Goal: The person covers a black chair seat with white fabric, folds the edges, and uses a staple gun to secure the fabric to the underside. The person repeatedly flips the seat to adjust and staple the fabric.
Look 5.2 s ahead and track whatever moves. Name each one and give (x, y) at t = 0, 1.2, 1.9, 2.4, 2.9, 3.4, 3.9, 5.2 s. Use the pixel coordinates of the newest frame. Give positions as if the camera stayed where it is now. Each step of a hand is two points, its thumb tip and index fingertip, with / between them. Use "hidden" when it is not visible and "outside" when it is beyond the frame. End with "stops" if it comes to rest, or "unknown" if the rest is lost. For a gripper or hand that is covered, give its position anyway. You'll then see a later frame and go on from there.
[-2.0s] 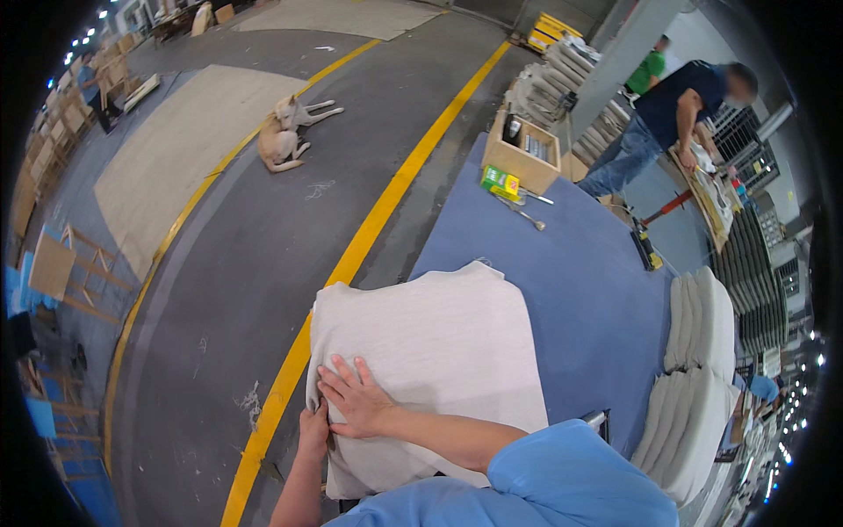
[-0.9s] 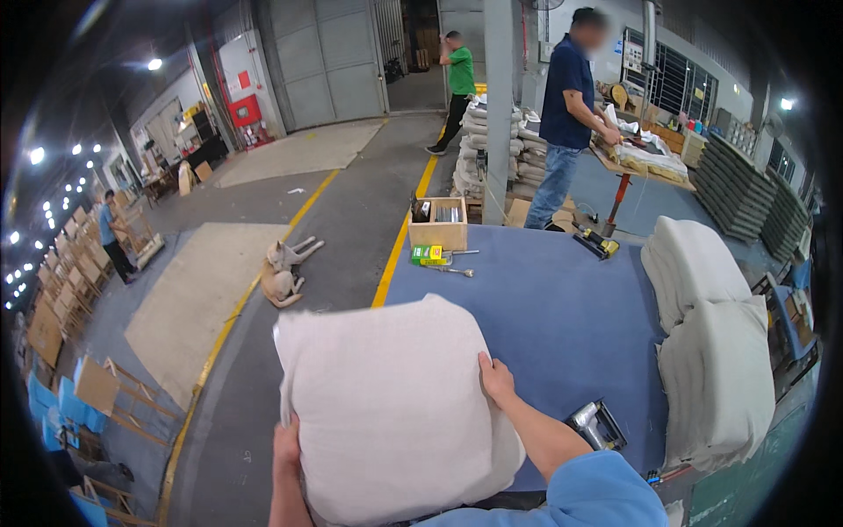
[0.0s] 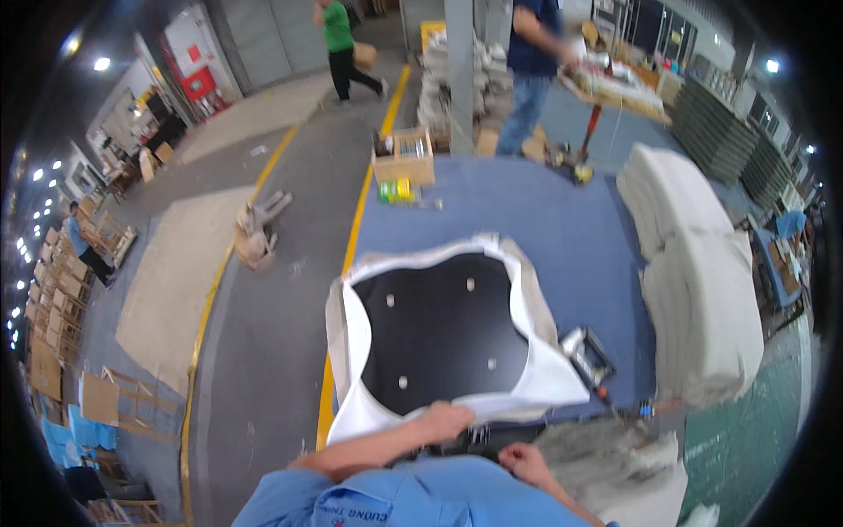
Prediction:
silver pneumatic staple gun: (587, 358) (587, 358) (587, 358) (583, 353) (583, 435) (472, 439) (472, 436) (593, 351)
left hand: (463, 424)/(462, 422) (457, 426)/(452, 422) (450, 419)/(442, 417) (453, 416)/(444, 415) (462, 415)/(445, 416) (466, 410)/(448, 412) (467, 411)/(452, 412) (334, 342)/(323, 348)
right hand: (499, 459)/(499, 455) (481, 418)/(478, 416) (497, 384)/(494, 382) (578, 367)/(582, 361) (566, 446)/(583, 419) (457, 448)/(477, 420) (460, 445)/(480, 417) (547, 348)/(552, 335)

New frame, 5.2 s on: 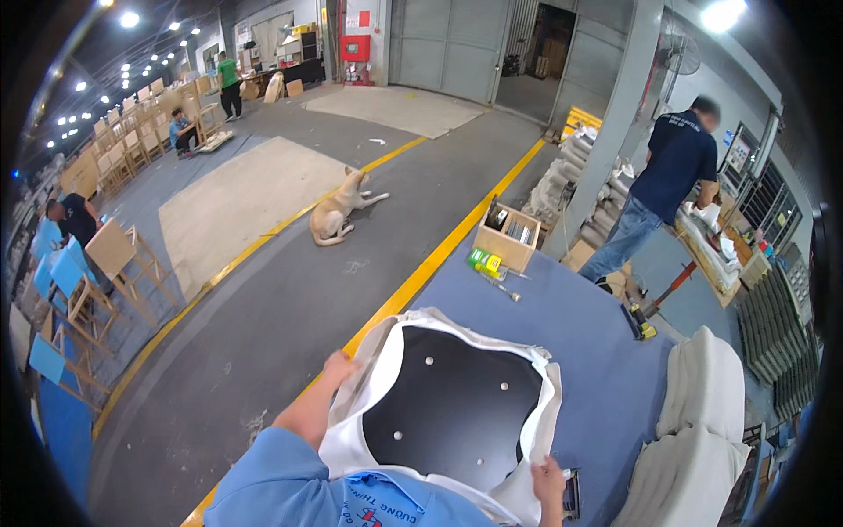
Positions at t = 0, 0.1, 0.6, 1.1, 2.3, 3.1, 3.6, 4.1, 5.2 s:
fabric-covered black chair seat: (450, 411) (470, 407) (424, 354) (448, 358) (481, 416) (512, 409) (533, 405) (485, 367) (523, 336)
left hand: (369, 355)/(356, 353) (395, 365)/(380, 366) (400, 265)/(392, 276) (472, 298)/(457, 291) (472, 433)/(444, 432) (645, 358)/(634, 375) (587, 435)/(635, 366) (637, 279)/(640, 274) (563, 309)/(559, 269)
right hand: (540, 467)/(551, 458) (530, 466)/(541, 462) (458, 452)/(470, 439) (513, 398)/(498, 389) (575, 364)/(548, 395) (548, 391)/(541, 388) (477, 417)/(496, 395) (433, 394)/(446, 369) (443, 359)/(453, 332)

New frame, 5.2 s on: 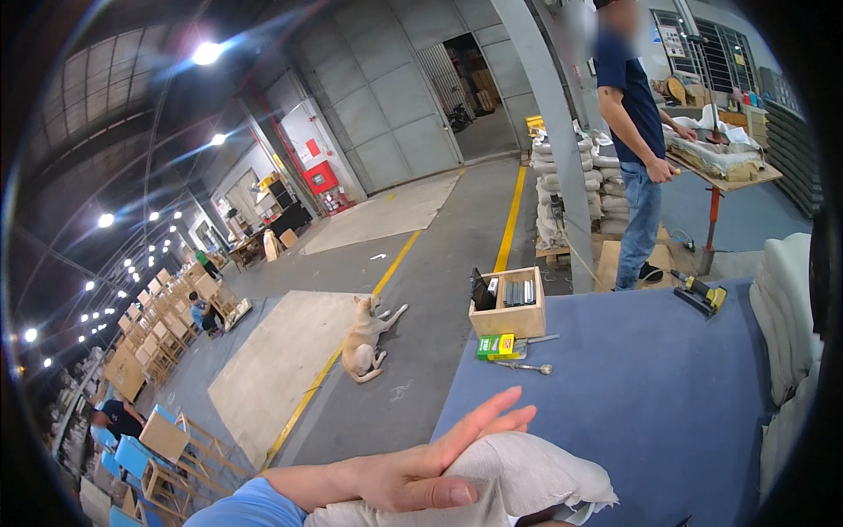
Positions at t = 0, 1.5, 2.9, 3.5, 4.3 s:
fabric-covered black chair seat: (481, 498) outside outside outside outside
left hand: (479, 490)/(508, 388) outside/(408, 516) outside/(424, 463) outside/(445, 445) outside/(446, 441)
right hand: outside/(405, 504) outside outside outside outside

